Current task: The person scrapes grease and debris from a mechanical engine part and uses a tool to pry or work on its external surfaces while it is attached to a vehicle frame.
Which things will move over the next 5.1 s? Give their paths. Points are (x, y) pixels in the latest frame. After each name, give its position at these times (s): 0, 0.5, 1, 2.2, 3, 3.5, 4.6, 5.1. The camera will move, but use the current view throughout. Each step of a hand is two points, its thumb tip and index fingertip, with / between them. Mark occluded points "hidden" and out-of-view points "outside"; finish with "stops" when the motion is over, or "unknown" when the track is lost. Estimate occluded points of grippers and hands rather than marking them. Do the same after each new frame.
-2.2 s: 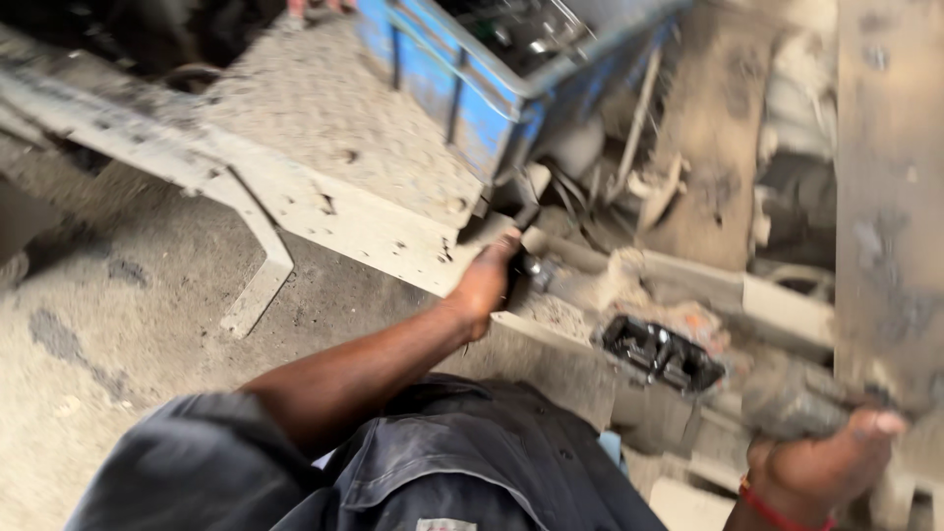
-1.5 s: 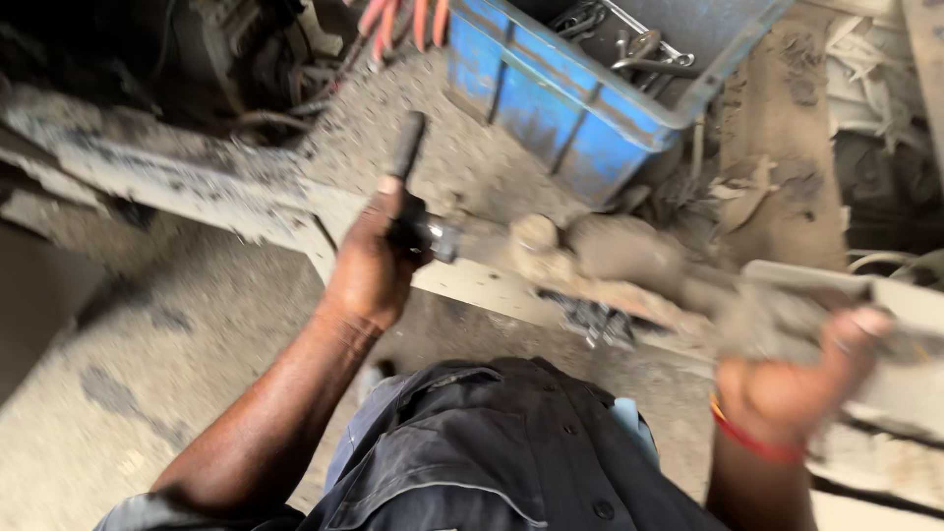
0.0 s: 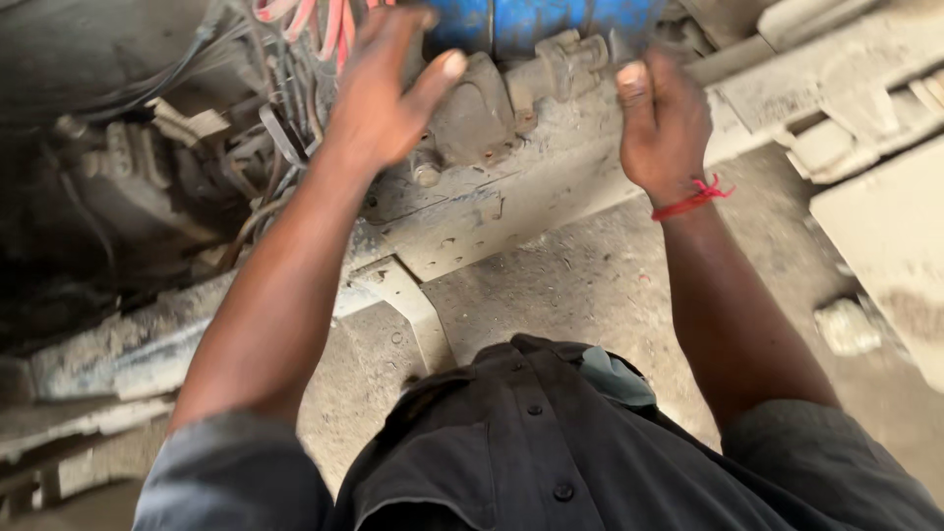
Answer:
greasy metal gear housing with lever: (479, 106) (499, 87) (489, 95) (493, 91) (483, 105) (480, 94) (484, 93) (488, 96)
scraper knife with yellow handle: (617, 56) hidden hidden hidden hidden hidden hidden (482, 139)
left hand: (448, 69)/(422, 34) (453, 61)/(448, 57) (451, 66)/(439, 72) (452, 69)/(438, 78) (452, 67)/(431, 91) (452, 72)/(438, 92) (450, 59)/(432, 96) (452, 59)/(442, 88)
right hand: (607, 87)/(625, 84) (597, 89)/(583, 98) (562, 83)/(560, 94) (582, 75)/(589, 98) (545, 106)/(547, 118) (525, 118)/(516, 126) (494, 133)/(502, 131) (487, 149)/(503, 133)

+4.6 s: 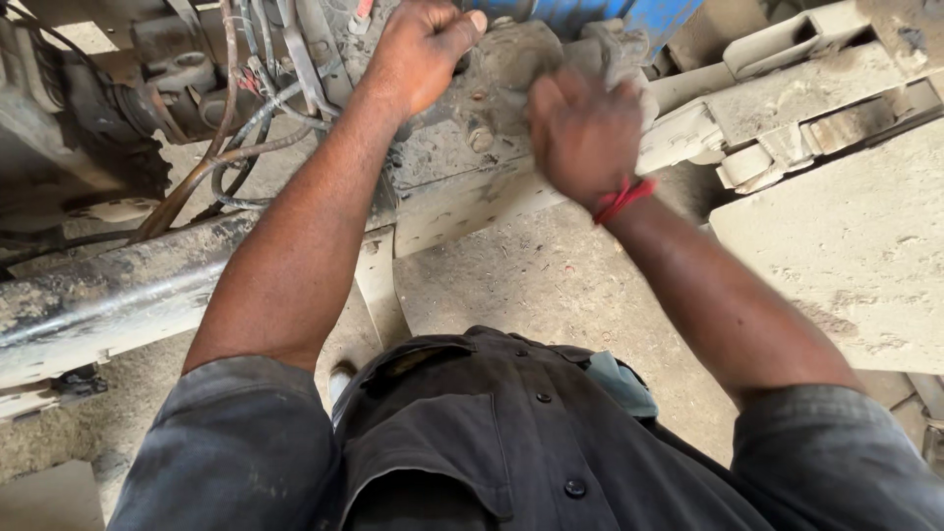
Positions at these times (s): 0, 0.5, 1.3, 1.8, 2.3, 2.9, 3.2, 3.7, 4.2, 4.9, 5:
greasy metal gear housing with lever: (513, 66) (514, 70) (512, 66) (510, 76) (508, 83) (499, 118) (504, 141) (493, 144) (523, 147) (518, 139) (520, 139)
scraper knife with yellow handle: hidden (513, 115) hidden hidden hidden hidden (436, 215) (357, 197) hidden hidden hidden
left hand: (481, 21)/(449, 58) (480, 21)/(459, 51) (460, 7)/(462, 22) (466, 35)/(463, 46) (455, 38)/(458, 43) (376, 111)/(352, 83) (438, 234)/(445, 222) (358, 161)/(337, 124) (388, 161)/(386, 167) (379, 163)/(381, 168) (378, 160)/(381, 167)
right hand: (534, 111)/(544, 109) (516, 126)/(536, 113) (527, 101)/(504, 87) (477, 108)/(494, 106) (511, 108)/(505, 88) (475, 199)/(479, 182) (436, 218)/(442, 218) (359, 218)/(354, 213) (400, 212)/(394, 192) (411, 196)/(406, 185) (415, 196)/(414, 187)

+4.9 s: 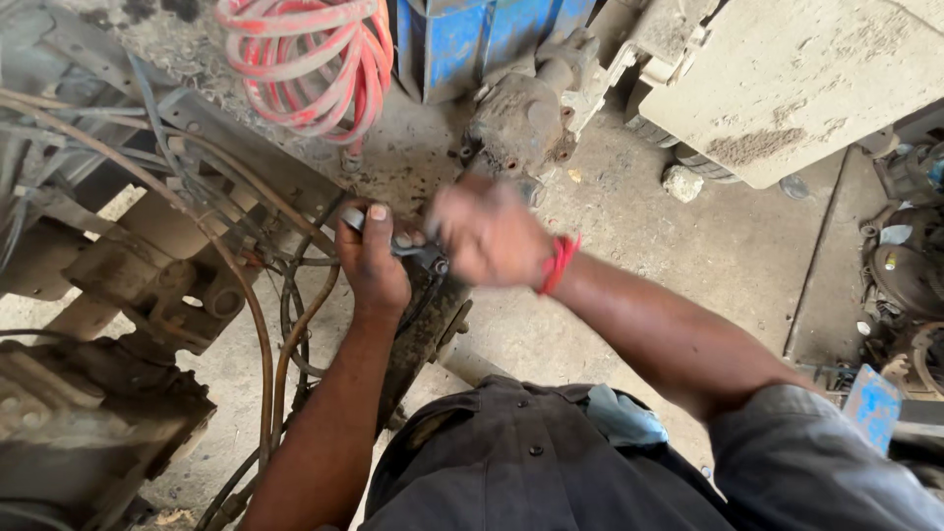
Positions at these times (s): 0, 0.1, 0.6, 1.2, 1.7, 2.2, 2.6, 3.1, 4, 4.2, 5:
greasy metal gear housing with lever: (516, 130) (518, 129) (514, 132) (536, 137) (543, 136) (536, 132) (542, 131) stops
scraper knife with yellow handle: hidden hidden hidden (552, 134) (547, 128) (529, 149) (550, 142) (535, 153) (523, 141) (518, 140) (527, 130)
left hand: (379, 212)/(380, 214) (376, 209)/(379, 213) (373, 210)/(375, 212) (389, 178)/(393, 180) (404, 168)/(402, 176) (420, 170)/(417, 185) (420, 170)/(416, 183) (419, 170)/(415, 177) (417, 172)/(413, 163) (418, 171)/(414, 174) (418, 175)/(416, 180)
right hand: (449, 250)/(439, 240) (449, 245)/(443, 235) (448, 248)/(444, 227) (596, 67)/(555, 82) (571, 83)/(558, 66) (573, 105)/(557, 106) (582, 114)/(568, 96) (563, 120)/(540, 109) (545, 84)/(541, 87) (526, 85)/(529, 92) (534, 89)/(549, 92)

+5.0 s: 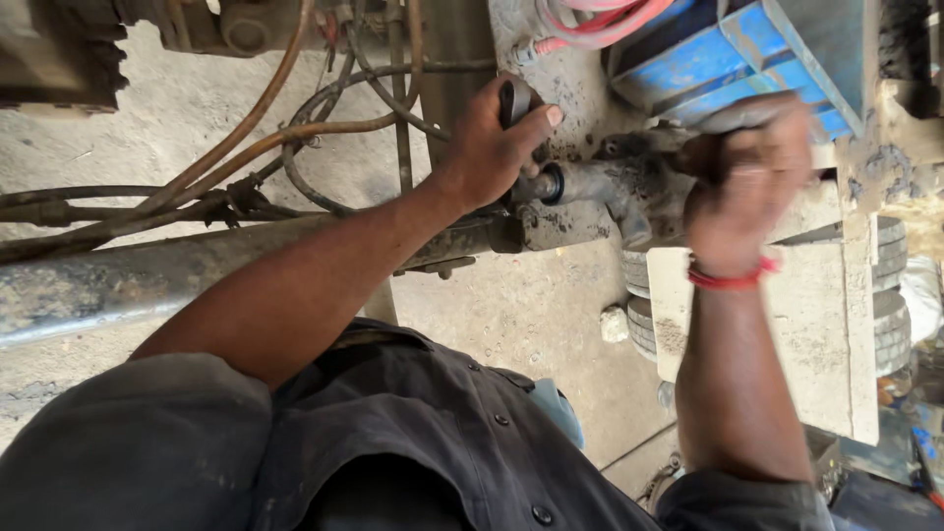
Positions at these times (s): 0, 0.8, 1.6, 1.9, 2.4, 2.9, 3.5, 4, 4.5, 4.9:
greasy metal gear housing with lever: (646, 177) (641, 169) (635, 167) (633, 170) (644, 161) (650, 161) (647, 161) (636, 154) (636, 143) (642, 148)
scraper knife with yellow handle: (684, 159) (696, 185) (669, 194) (676, 163) (695, 187) (685, 228) (651, 210) (669, 210) (685, 210) (673, 213)
left hand: (555, 113)/(538, 116) (544, 106)/(538, 92) (531, 100)/(528, 98) (533, 100)/(519, 105) (532, 91)/(515, 99) (536, 88)/(522, 90) (535, 86)/(520, 91) (525, 67)/(509, 71) (514, 63)/(500, 68) (522, 76)/(512, 81)
right hand: (741, 135)/(718, 149) (816, 170)/(756, 154) (771, 203)/(743, 189) (805, 173)/(760, 167) (773, 191)/(758, 186) (660, 224)/(677, 225) (646, 219)/(634, 212) (677, 115)/(684, 97) (685, 205)/(694, 193) (666, 202)/(664, 188)

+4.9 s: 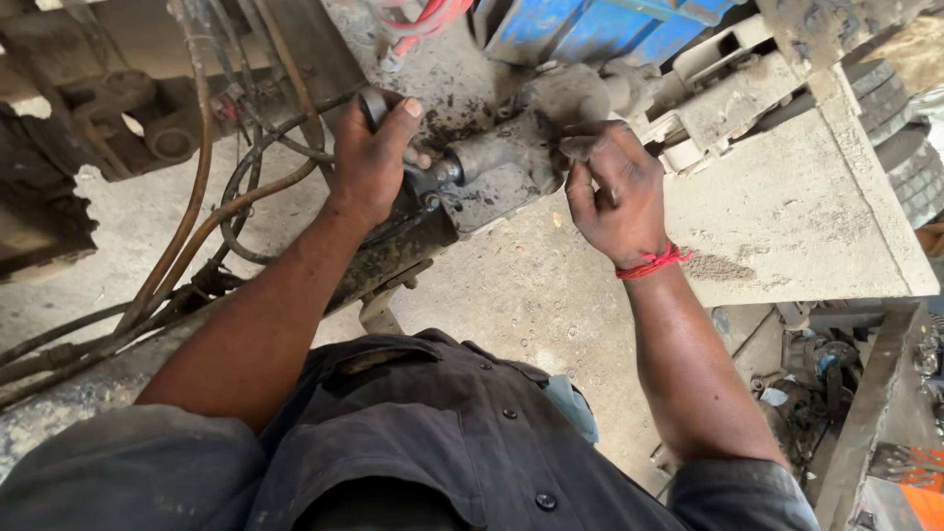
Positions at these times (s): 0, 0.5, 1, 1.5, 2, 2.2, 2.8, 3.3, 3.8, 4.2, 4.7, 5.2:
greasy metal gear housing with lever: (549, 115) (549, 116) (552, 119) (559, 125) (558, 123) (560, 121) (548, 113) (543, 94) (523, 46) (510, 63) (498, 83) (486, 80)
scraper knife with yellow handle: (590, 165) (587, 140) (597, 149) (567, 216) (557, 215) (551, 211) (489, 213) (526, 200) (580, 91) (459, 163) (453, 150) (504, 175)
left hand: (414, 105)/(410, 111) (420, 107)/(414, 113) (417, 105)/(413, 109) (420, 102)/(414, 111) (416, 100)/(409, 112) (412, 98)/(404, 108) (393, 98)/(389, 103) (374, 63)/(369, 68) (392, 98)/(380, 99) (377, 99)/(377, 112) (377, 108)/(372, 126) (371, 93)/(364, 111)
right hand: (581, 158)/(571, 147) (576, 134)/(577, 126) (581, 146)/(579, 142) (563, 206)/(566, 201) (552, 206)/(555, 202) (546, 197)/(551, 205) (461, 255)/(484, 205) (518, 208)/(548, 179) (565, 97)/(593, 75) (460, 177)/(455, 149) (451, 163)/(452, 148) (507, 172)/(506, 156)

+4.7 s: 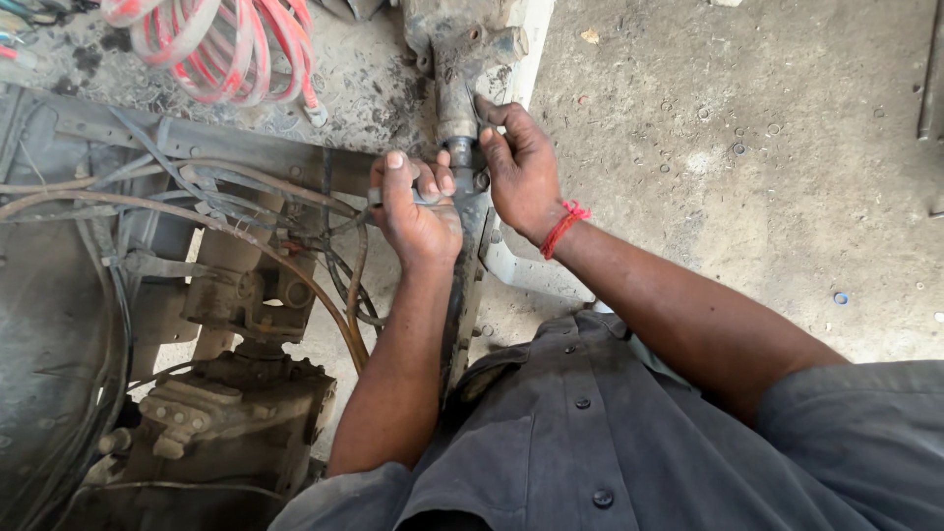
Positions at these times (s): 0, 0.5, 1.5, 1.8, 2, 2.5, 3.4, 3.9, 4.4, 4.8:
greasy metal gear housing with lever: (460, 37) (455, 40) (446, 33) (451, 19) (481, 27) (452, 41) (440, 51) (431, 77) (454, 54) (446, 63)
scraper knife with yellow handle: (481, 118) (532, 104) (489, 83) (492, 102) (508, 118) (467, 84) (474, 66) (488, 89) (502, 110) (473, 100)
left hand: (392, 159)/(403, 169) (385, 148)/(395, 160) (387, 154)/(399, 167) (389, 149)/(397, 160) (410, 143)/(416, 156) (405, 142)/(414, 155) (405, 133)/(411, 154) (400, 142)/(407, 160) (408, 145)/(413, 163) (395, 135)/(404, 154)
right hand: (487, 131)/(479, 118) (531, 101)/(524, 84) (500, 73)/(501, 95) (492, 84)/(483, 99) (511, 131)/(497, 100) (481, 94)/(467, 75) (486, 81)/(485, 71) (455, 87)/(453, 73) (507, 123)/(498, 107) (474, 106)/(468, 75)

